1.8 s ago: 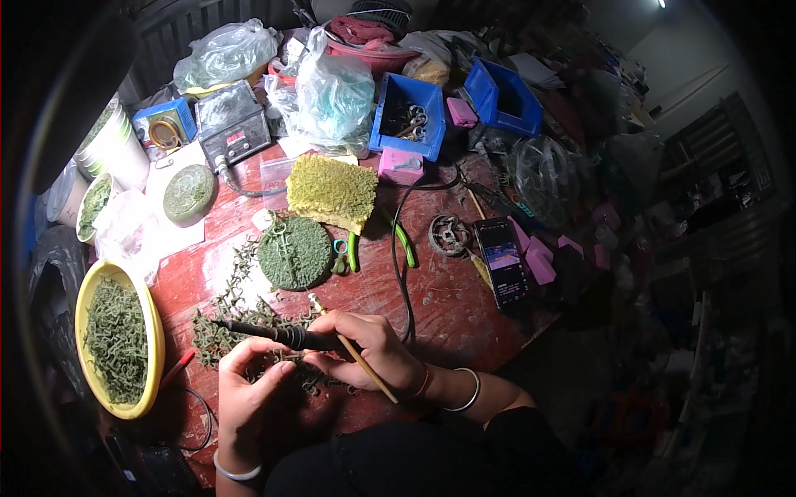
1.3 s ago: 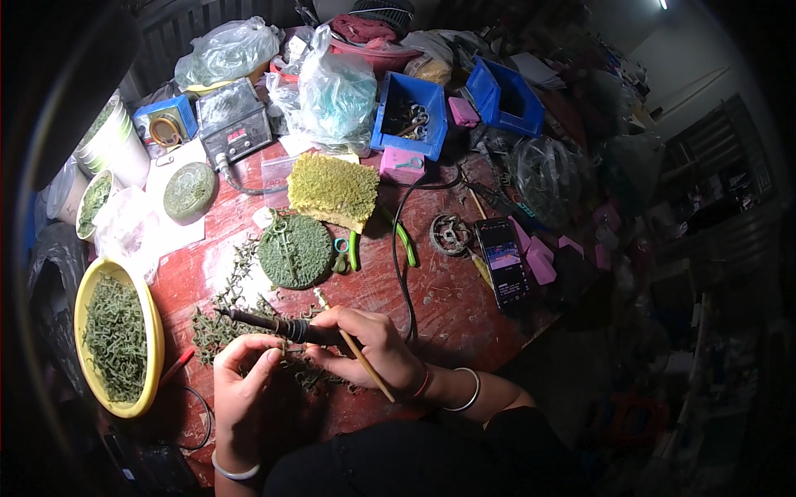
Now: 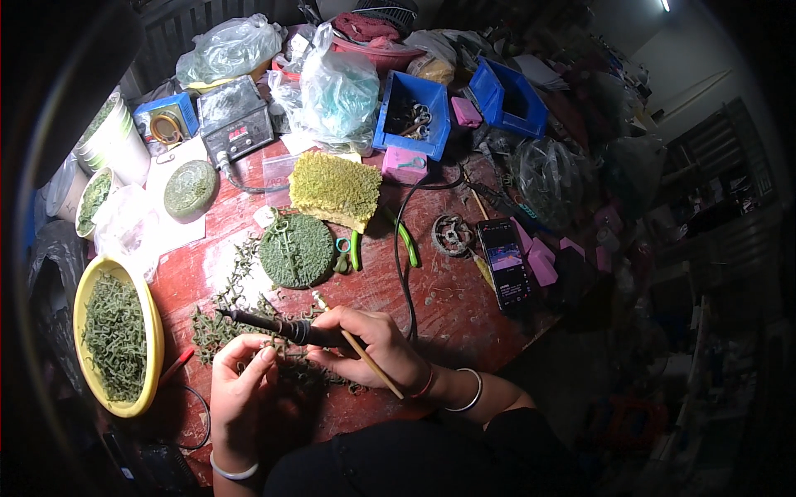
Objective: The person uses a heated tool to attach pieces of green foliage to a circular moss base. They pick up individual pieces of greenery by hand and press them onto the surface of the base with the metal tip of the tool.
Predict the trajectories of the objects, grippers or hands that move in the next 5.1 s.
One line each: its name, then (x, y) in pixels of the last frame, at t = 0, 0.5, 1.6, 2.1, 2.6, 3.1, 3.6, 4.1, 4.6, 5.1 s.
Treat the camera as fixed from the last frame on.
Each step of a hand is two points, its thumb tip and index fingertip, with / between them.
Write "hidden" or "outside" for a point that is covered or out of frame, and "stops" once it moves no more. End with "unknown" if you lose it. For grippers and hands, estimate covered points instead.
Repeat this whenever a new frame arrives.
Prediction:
black soldering iron: (294, 331) (292, 336) (332, 300) (324, 322) (336, 332) (383, 364) (375, 366) (373, 367) (375, 369) (379, 362)
wooden-handled brush: (362, 352) (359, 352) (379, 331) (370, 343) (373, 343) (384, 347) stops
small green branched sprig: (290, 352) (285, 353) (280, 333) (313, 350) (311, 352) (310, 349) stops
left hand: (272, 349)/(271, 344) (266, 348)/(269, 346) (276, 340)/(277, 330) (304, 360)/(304, 345) (306, 364)/(303, 350) (302, 359)/(299, 347) stops
right hand: (316, 354)/(319, 330) (313, 357)/(315, 333) (331, 333)/(336, 314) (324, 350)/(327, 329) (330, 359)/(331, 317) (335, 356)/(321, 343) stops

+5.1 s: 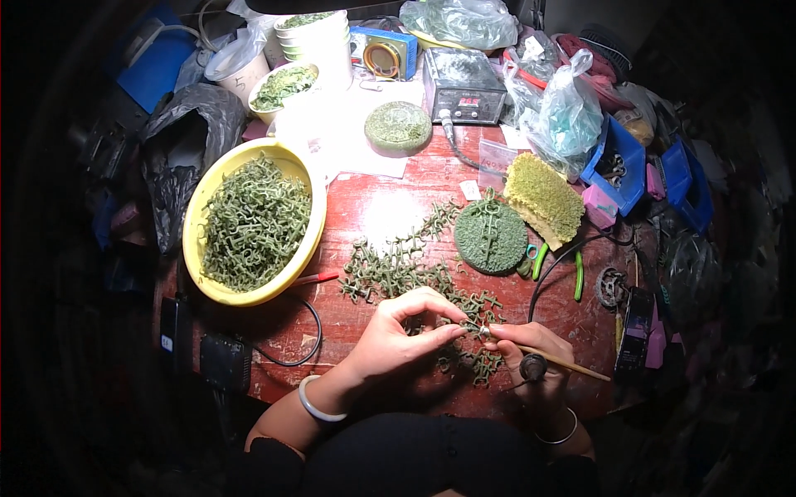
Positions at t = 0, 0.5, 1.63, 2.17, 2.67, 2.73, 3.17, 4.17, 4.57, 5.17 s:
black soldering iron: (532, 368) (526, 376) hidden (526, 373) (535, 377) (533, 378) (534, 373) (536, 374) (522, 360) (511, 365)
small green branched sprig: (471, 327) (470, 328) (471, 329) (472, 331) (472, 335) (473, 334) (472, 334) (473, 335) (472, 334) (471, 344)

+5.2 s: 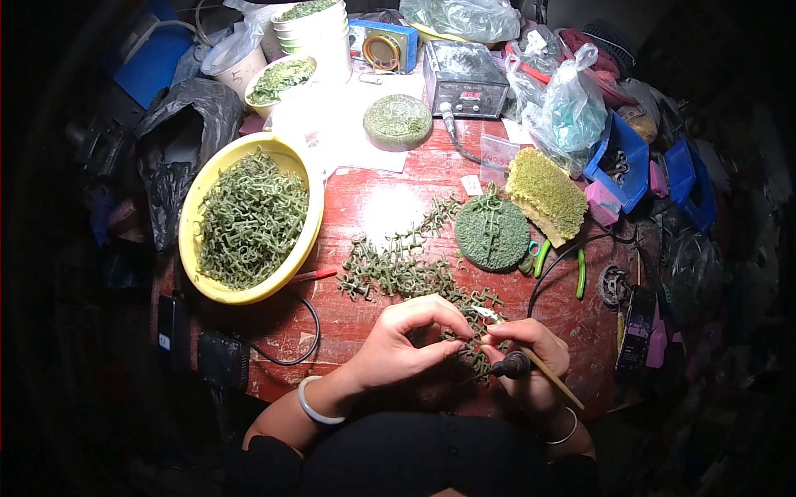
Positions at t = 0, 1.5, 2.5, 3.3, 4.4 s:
black soldering iron: (514, 365) (542, 371) (548, 362) stops
wooden-handled brush: (534, 357) (552, 356) (556, 349) stops
right hand: (484, 345)/(496, 329) (501, 346)/(498, 333) stops

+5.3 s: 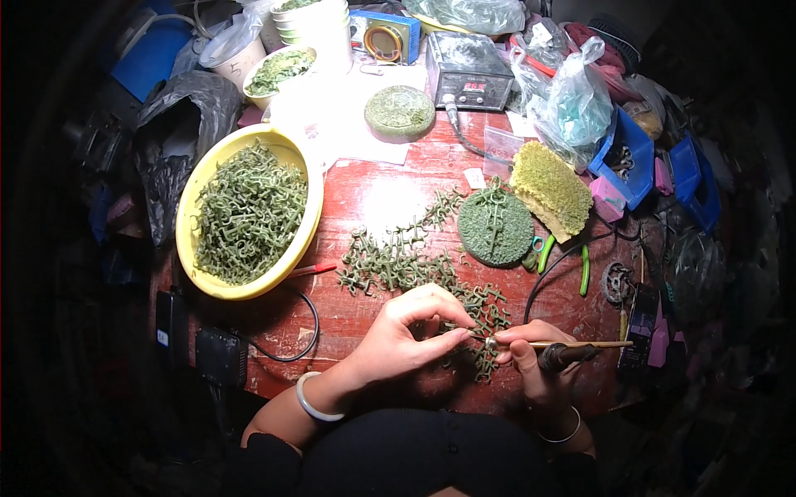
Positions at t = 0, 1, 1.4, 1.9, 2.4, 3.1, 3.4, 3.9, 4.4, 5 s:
black soldering iron: (556, 358) (545, 373) (541, 374) (538, 372) (543, 369) stops
wooden-handled brush: (558, 344) (557, 358) (556, 360) (555, 359) (556, 353) stops

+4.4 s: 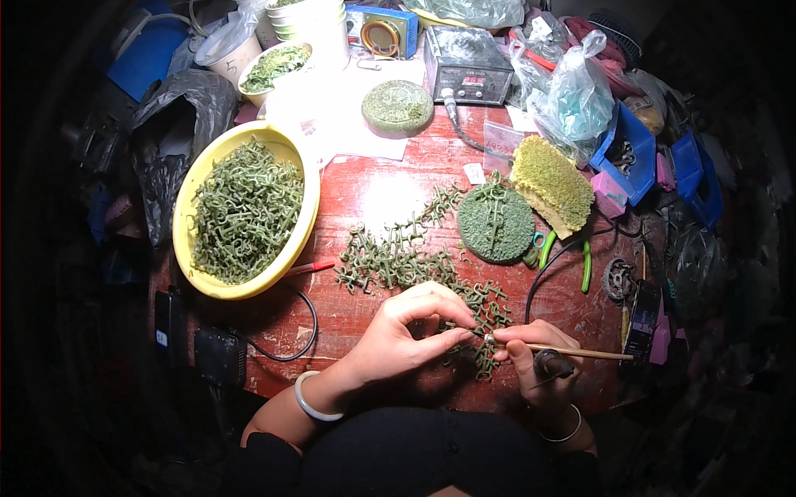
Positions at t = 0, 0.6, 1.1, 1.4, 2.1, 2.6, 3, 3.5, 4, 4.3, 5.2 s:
black soldering iron: (550, 364) (550, 367) (549, 364) (548, 362) (555, 354) (507, 352) (522, 337) (544, 348) (538, 366) (543, 364) (679, 357)
wooden-handled brush: (558, 349) (559, 350) (559, 349) (559, 349) (569, 351) (535, 351) (545, 346) (564, 348) (555, 353) (556, 349) (642, 347)
small green branched sprig: (479, 334) (478, 334) (478, 335) (478, 333) (475, 321) (479, 328) (479, 328) (473, 326) (473, 327) (473, 330) (455, 302)
left hand: (464, 336)/(469, 326) (464, 337)/(470, 327) (464, 337)/(470, 328) (463, 337)/(469, 327) (462, 329)/(467, 314) (466, 338)/(473, 321) (471, 347)/(481, 312) (459, 331)/(470, 319) (458, 328)/(468, 319) (458, 329)/(467, 319) (442, 298)/(462, 289)
right hand: (505, 342)/(501, 333) (505, 343)/(501, 332) (505, 342)/(502, 332) (507, 341)/(504, 332) (514, 334)/(515, 321) (485, 343)/(499, 325) (496, 335)/(509, 315) (506, 336)/(510, 316) (499, 346)/(498, 331) (501, 345)/(498, 332) (674, 351)/(671, 328)

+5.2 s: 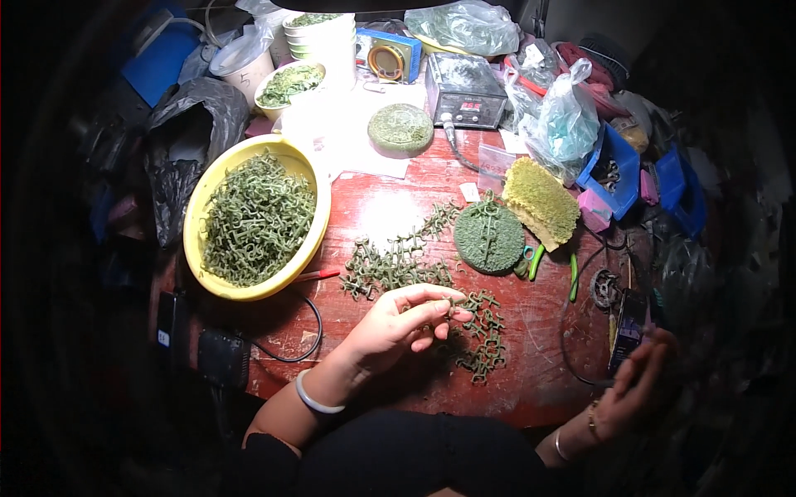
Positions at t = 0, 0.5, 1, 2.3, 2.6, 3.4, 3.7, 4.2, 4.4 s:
black soldering iron: (665, 354) (652, 332) (659, 346) (652, 351) (659, 356) (644, 341) (658, 354) (654, 352) (659, 360)
wooden-handled brush: (630, 351) (653, 350) (663, 362) (657, 365) (656, 377) (656, 374) (656, 373) (654, 372) (658, 381)
small green branched sprig: (453, 308) (412, 316) hidden hidden hidden hidden hidden hidden hidden
small green branched sprig: hidden hidden hidden hidden hidden (385, 296) (367, 291) (381, 300) (392, 297)
left hand: (441, 304)/(459, 297) (416, 291)/(421, 302) outside outside (445, 382)/(454, 375) (394, 297)/(394, 293) (386, 289)/(382, 288) (376, 292)/(377, 294) (382, 289)/(380, 299)
right hand: (660, 349)/(656, 328) (642, 329)/(646, 321) (650, 344)/(643, 339) (648, 347)/(641, 341) (652, 348)/(653, 339) (639, 342)/(646, 333) (653, 351)/(648, 342) (646, 351)/(646, 342) (654, 355)/(652, 347)

